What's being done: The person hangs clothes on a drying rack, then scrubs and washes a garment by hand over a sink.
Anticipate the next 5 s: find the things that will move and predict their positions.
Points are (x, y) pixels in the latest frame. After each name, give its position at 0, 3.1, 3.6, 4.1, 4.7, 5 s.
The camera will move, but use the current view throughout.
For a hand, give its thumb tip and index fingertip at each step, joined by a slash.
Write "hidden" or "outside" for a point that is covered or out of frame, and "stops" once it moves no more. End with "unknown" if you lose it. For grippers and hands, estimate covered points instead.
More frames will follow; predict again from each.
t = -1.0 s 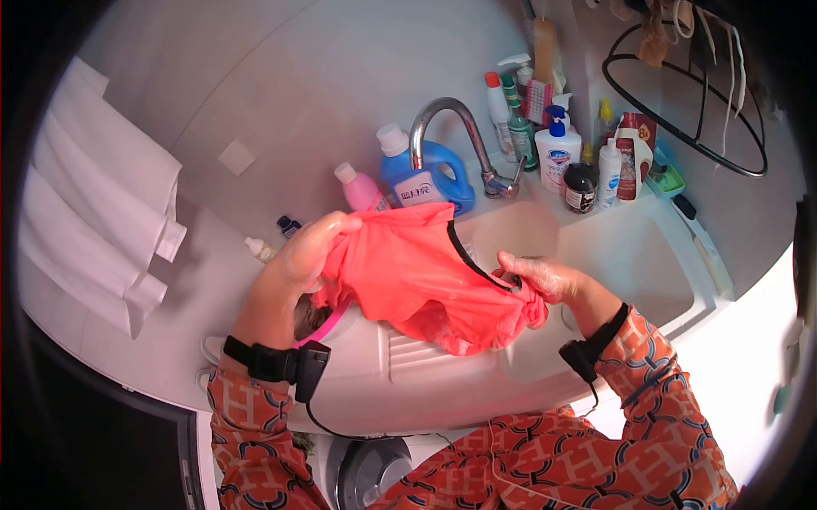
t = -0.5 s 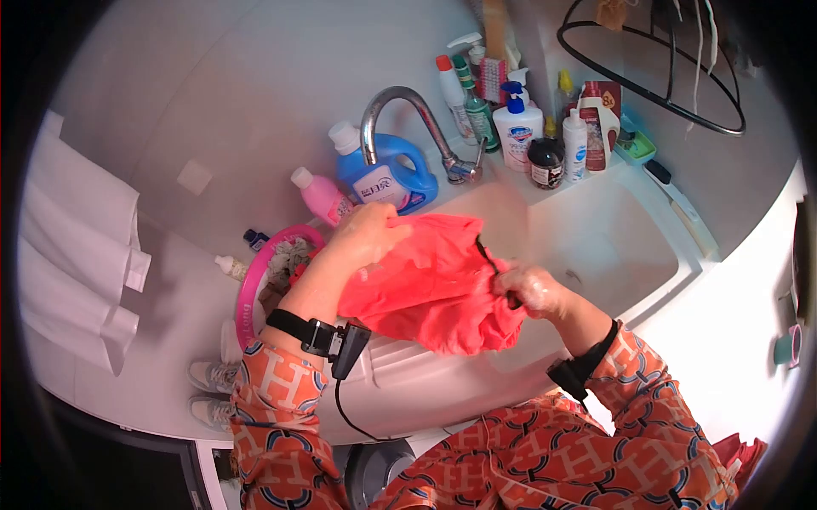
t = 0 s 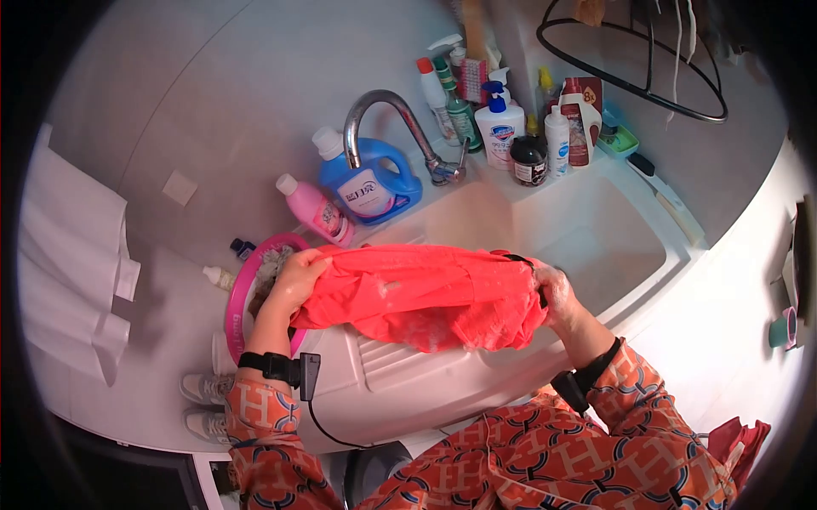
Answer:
coral red shirt with black collar: (421, 296) hidden hidden hidden (347, 318) (342, 317)

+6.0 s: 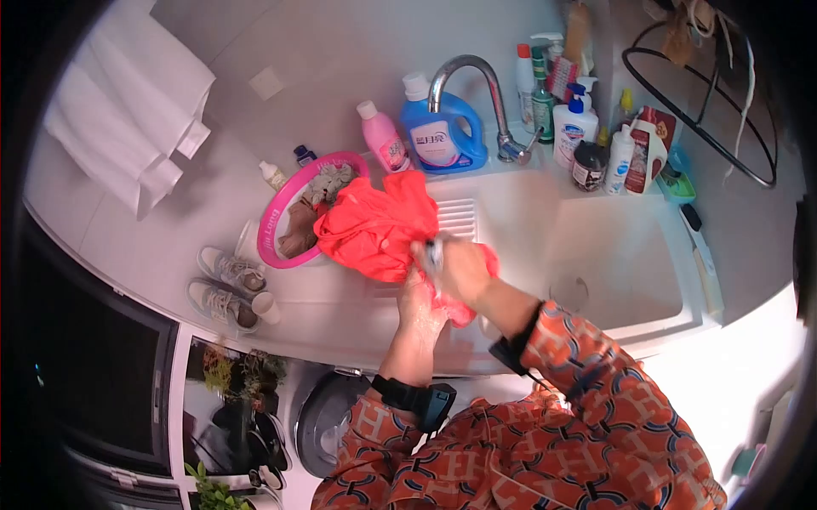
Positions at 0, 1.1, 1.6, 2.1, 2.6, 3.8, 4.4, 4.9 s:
coral red shirt with black collar: (389, 233) (386, 243) (392, 253) (405, 265) (412, 265) (423, 255) (423, 269) (436, 260)
left hand: (404, 262)/(429, 256) (396, 280)/(419, 272) (385, 275)/(387, 263) (365, 288)/(350, 278) (335, 249)/(326, 245) (456, 318)/(444, 286) (454, 350)/(451, 335) (455, 341)/(447, 331)
right hand: (413, 273)/(429, 267) (399, 290)/(416, 286) (431, 254)/(438, 264) (478, 261)/(470, 255) (490, 269)/(481, 264) (467, 321)/(465, 316) (467, 209)/(482, 210) (493, 195)/(474, 189)

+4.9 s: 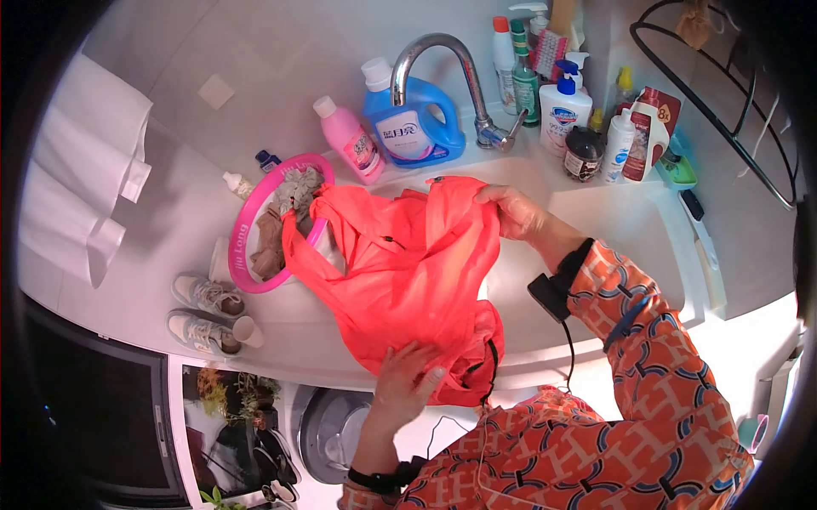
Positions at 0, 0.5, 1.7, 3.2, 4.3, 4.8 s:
coral red shirt with black collar: (415, 280) (436, 282) (426, 285) (378, 298) (384, 301) (420, 312)
left hand: (443, 370)/(434, 355) (409, 239)/(413, 244) (357, 241)/(361, 224) (402, 265)/(422, 264) (400, 268)/(418, 270) (341, 226)/(368, 235)
right hand: (474, 198)/(452, 191) (492, 205)/(464, 210) (518, 249)/(489, 212) (411, 290)/(424, 282) (415, 286)/(425, 276) (454, 237)/(468, 218)

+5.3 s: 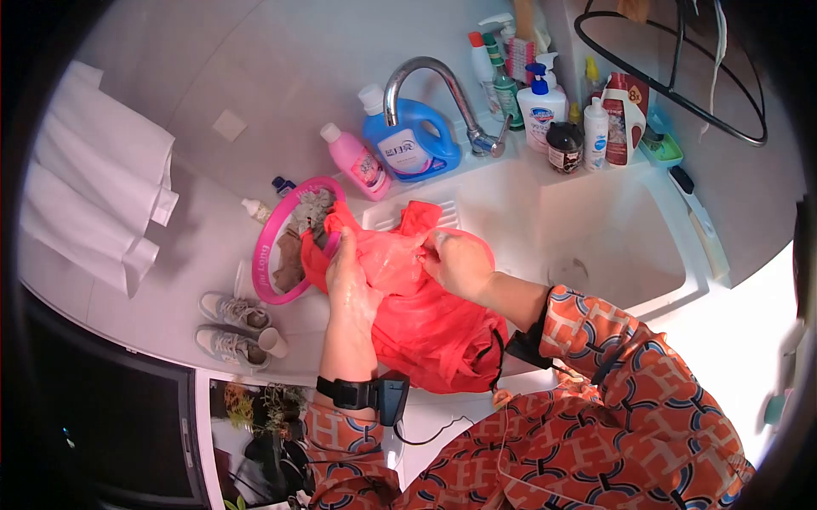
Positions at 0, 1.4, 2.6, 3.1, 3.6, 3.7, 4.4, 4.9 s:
left hand: (344, 227)/(364, 229) (414, 267)/(403, 257) (410, 260)/(410, 251) (420, 258)/(415, 246) (419, 259)/(423, 248) (424, 258)/(430, 247) (424, 268)/(428, 256) (412, 271)/(419, 261)
right hand: (424, 263)/(434, 248) (430, 283)/(438, 272) (426, 266)/(433, 250) (428, 264)/(428, 259) (438, 261)/(423, 258) (443, 256)/(424, 256) (440, 257)/(422, 263) (430, 257)/(433, 249)

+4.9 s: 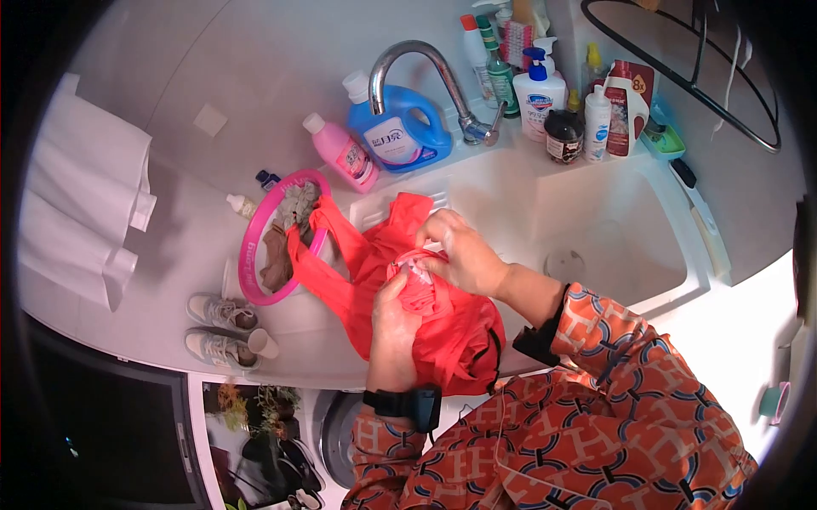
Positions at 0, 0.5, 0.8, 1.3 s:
left hand: (403, 269)/(411, 258) (407, 270)/(410, 258) (412, 267)/(414, 259) (421, 275)/(423, 265)
right hand: (422, 256)/(425, 246) (428, 273)/(423, 265) (432, 274)/(429, 266) (444, 275)/(441, 270)

